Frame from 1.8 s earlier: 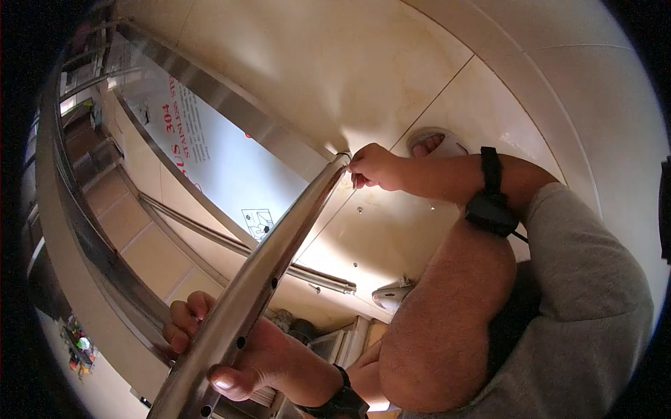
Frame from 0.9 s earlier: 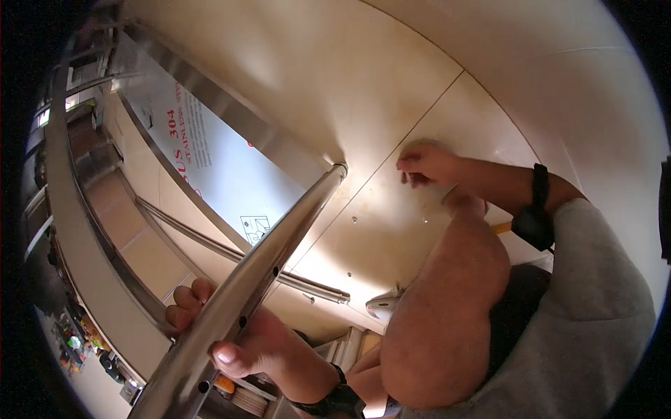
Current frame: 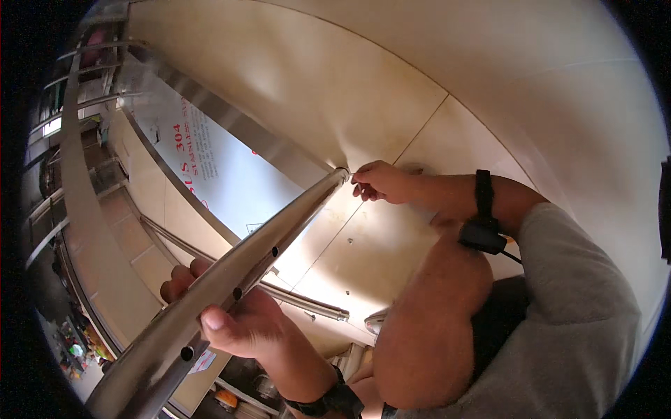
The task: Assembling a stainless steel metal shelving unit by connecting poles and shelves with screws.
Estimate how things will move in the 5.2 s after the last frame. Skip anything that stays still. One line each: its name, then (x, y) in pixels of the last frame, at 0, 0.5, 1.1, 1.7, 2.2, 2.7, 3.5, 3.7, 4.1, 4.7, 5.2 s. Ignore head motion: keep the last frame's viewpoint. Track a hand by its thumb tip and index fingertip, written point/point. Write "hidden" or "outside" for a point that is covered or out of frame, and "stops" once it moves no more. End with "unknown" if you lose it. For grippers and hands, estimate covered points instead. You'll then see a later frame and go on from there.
small metal hex key: (360, 186) (344, 193) (354, 186) (341, 191) (341, 191) (345, 200) (350, 190) (353, 185) (348, 180) (346, 181) (345, 185)
steel shelf with white printed film: (92, 230) (87, 217) (85, 220) (81, 219) (81, 222) (83, 211) (85, 217) (87, 216) (86, 216) (85, 214) (82, 212)
left hand: (203, 309)/(177, 273) (196, 317)/(168, 276) (196, 321)/(166, 275) (188, 327)/(161, 278) (195, 318)/(167, 279) (194, 329)/(166, 277) stops
right hand: (355, 177)/(356, 184) (343, 182)/(342, 189) (351, 182)/(349, 183) (338, 184)/(339, 192) (337, 184)/(339, 190) (337, 191)/(341, 194) (346, 182)/(344, 181) (353, 177)/(350, 174) (356, 173)/(357, 173) (355, 176)/(356, 176) (354, 186)/(354, 183)

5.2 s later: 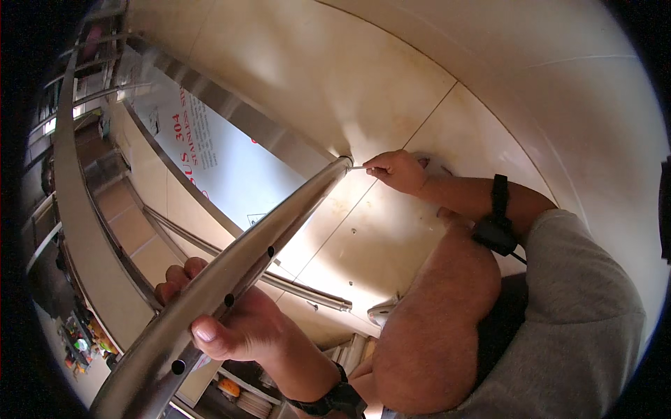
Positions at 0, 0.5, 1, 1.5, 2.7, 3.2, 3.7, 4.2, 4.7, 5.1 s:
steel pole with screw holes: (233, 272) (234, 270) (235, 268) (234, 267) (234, 264) stops
small metal hex key: (360, 168) (362, 167) (357, 165) (352, 168) (352, 167) (349, 166) stops
steel shelf with white printed film: (79, 230) (81, 227) (84, 221) (82, 216) (86, 222) (85, 208) (88, 210) (87, 212) (86, 212) (88, 219)
left hand: (192, 321)/(171, 278) (195, 323)/(170, 275) (193, 324)/(168, 274) (189, 323)/(166, 274) (196, 322)/(172, 276) (193, 318)/(169, 271) (189, 309)/(176, 267) (189, 310)/(173, 267) (196, 306)/(174, 263) (194, 314)/(173, 267)
right hand: (368, 169)/(369, 166) (366, 164)/(363, 169) (361, 163)/(362, 173) (362, 175)/(357, 169) (356, 172)/(359, 175) (359, 173)/(358, 170) (354, 171)/(354, 174) (352, 177)/(355, 178) (355, 167)/(356, 165) (355, 171)/(360, 172)

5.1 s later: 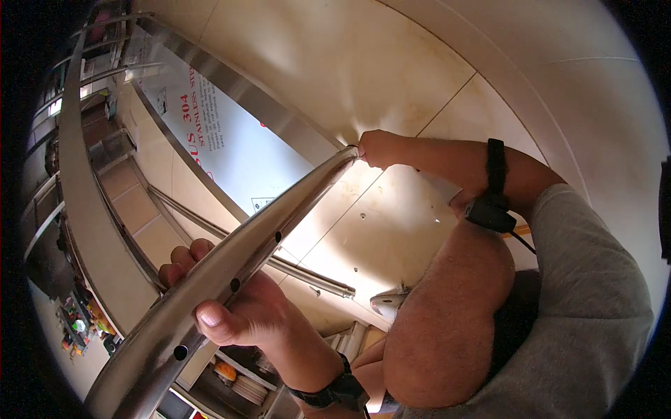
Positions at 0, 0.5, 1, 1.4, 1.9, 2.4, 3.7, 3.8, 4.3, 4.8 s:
small metal hex key: (359, 156) (382, 144) (404, 133) (404, 133) (404, 133) hidden (384, 162) (382, 165) (365, 172) (363, 169)
steel shelf with white printed film: (86, 215) (84, 202) (88, 205) (90, 195) (85, 209) (86, 212) (82, 207) stops
left hand: (197, 313)/(175, 263) (199, 303)/(179, 255) (201, 308)/(179, 255) (202, 304)/(179, 245) (200, 305)/(182, 259) (202, 299)/(184, 258) (203, 321)/(177, 260) (203, 320)/(178, 259) (201, 316)/(176, 266) (197, 304)/(182, 263)
right hand: (368, 162)/(373, 163) (370, 153)/(370, 151) (361, 162)/(362, 155) (360, 159)/(360, 155) (365, 158)/(364, 152) (397, 143)/(400, 141) (378, 146)/(378, 150) (378, 150)/(376, 154) (361, 156)/(362, 161) (359, 160)/(361, 165)

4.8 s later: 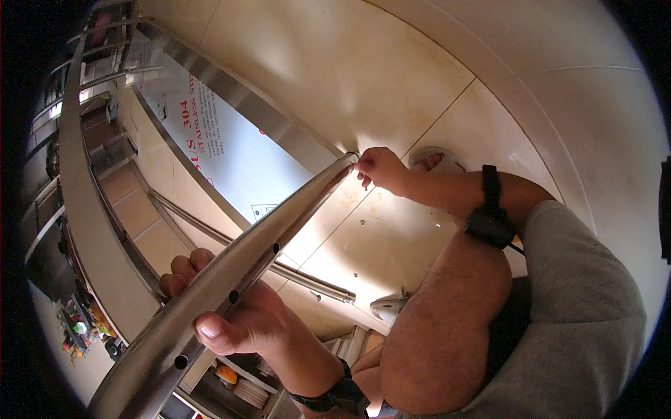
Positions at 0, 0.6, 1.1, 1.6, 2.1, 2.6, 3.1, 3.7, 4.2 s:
steel pole with screw holes: (235, 269) (233, 269) (233, 270) (234, 271) (138, 397) hidden hidden hidden hidden
small metal hex key: (362, 178) (387, 156) (408, 138) hidden hidden hidden hidden hidden hidden
steel shelf with white printed film: (86, 220) (86, 228) (89, 226) (88, 231) (71, 219) (82, 231) (111, 214) (135, 238) (136, 226)
left hand: (198, 318)/(183, 276) (200, 315)/(179, 272) (201, 318)/(175, 273) (203, 321)/(181, 273) (230, 292)/(182, 254) (291, 256)/(271, 205) (301, 247)/(283, 212) (226, 305)/(211, 286) (240, 297)/(218, 277)
right hand: (358, 169)/(360, 174) (386, 160)/(387, 150) (357, 171)/(359, 164) (401, 146)/(397, 138) (409, 150)/(398, 143) (143, 161)/(181, 161) (182, 136)/(201, 151) (137, 154)/(173, 153) (150, 133)/(195, 132)

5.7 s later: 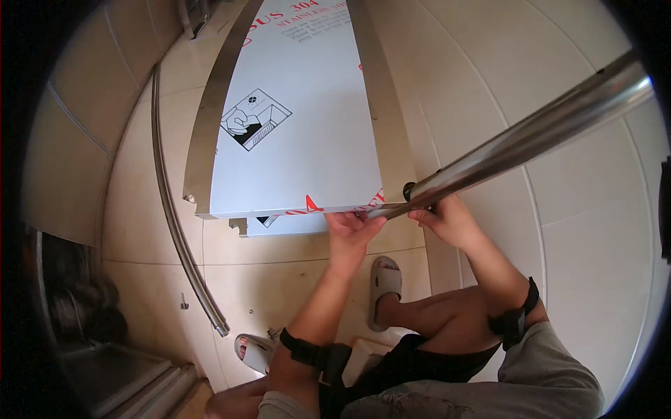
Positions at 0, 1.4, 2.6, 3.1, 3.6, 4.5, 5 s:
steel pole with screw holes: (493, 155) (381, 210) (376, 213) (373, 212) (374, 212) (439, 206) (444, 205)
small metal hex key: hidden hidden (351, 240) (367, 237) (381, 233) stops
steel shelf with white printed film: (296, 100) (405, 121) (408, 131) (406, 130) (405, 130) (405, 127) (400, 119)
left hand: (381, 220)/(345, 186) (387, 216)/(370, 178) (398, 218)/(371, 177) (395, 218)/(370, 177) (394, 218)/(368, 177) (393, 217)/(367, 178) (374, 207)/(372, 188)
right hand: (411, 217)/(412, 203) (357, 260)/(354, 262) (341, 238)/(340, 242) (346, 244)/(348, 243) (345, 241)/(347, 240) (343, 244)/(345, 236) (351, 240)/(353, 222)

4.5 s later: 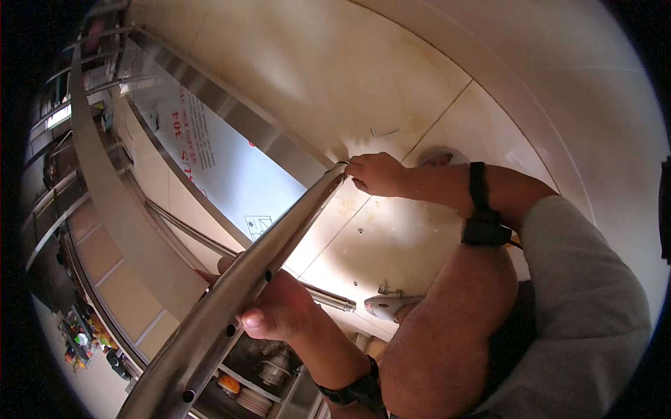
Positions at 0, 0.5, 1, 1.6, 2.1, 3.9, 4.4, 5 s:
steel pole with screw holes: (252, 272) (231, 311) (80, 373) hidden (130, 32) hidden hidden hidden
steel shelf with white printed film: (113, 204) (108, 208) (147, 289) (149, 238) (159, 235) (107, 266) (101, 269) (100, 284)
left hand: (248, 322)/(201, 266) (218, 346)/(205, 295) (238, 287)/(247, 260) (223, 256)/(235, 208) (296, 251)/(310, 225) (215, 292)/(215, 270) (210, 291)/(207, 266) (206, 310)/(195, 284)
right hand: (357, 184)/(352, 172) (347, 194)/(330, 170) (226, 343)/(189, 255) (253, 306)/(285, 266) (179, 250)/(211, 224) (245, 296)/(266, 269) (235, 229)/(211, 218) (231, 242)/(186, 224)

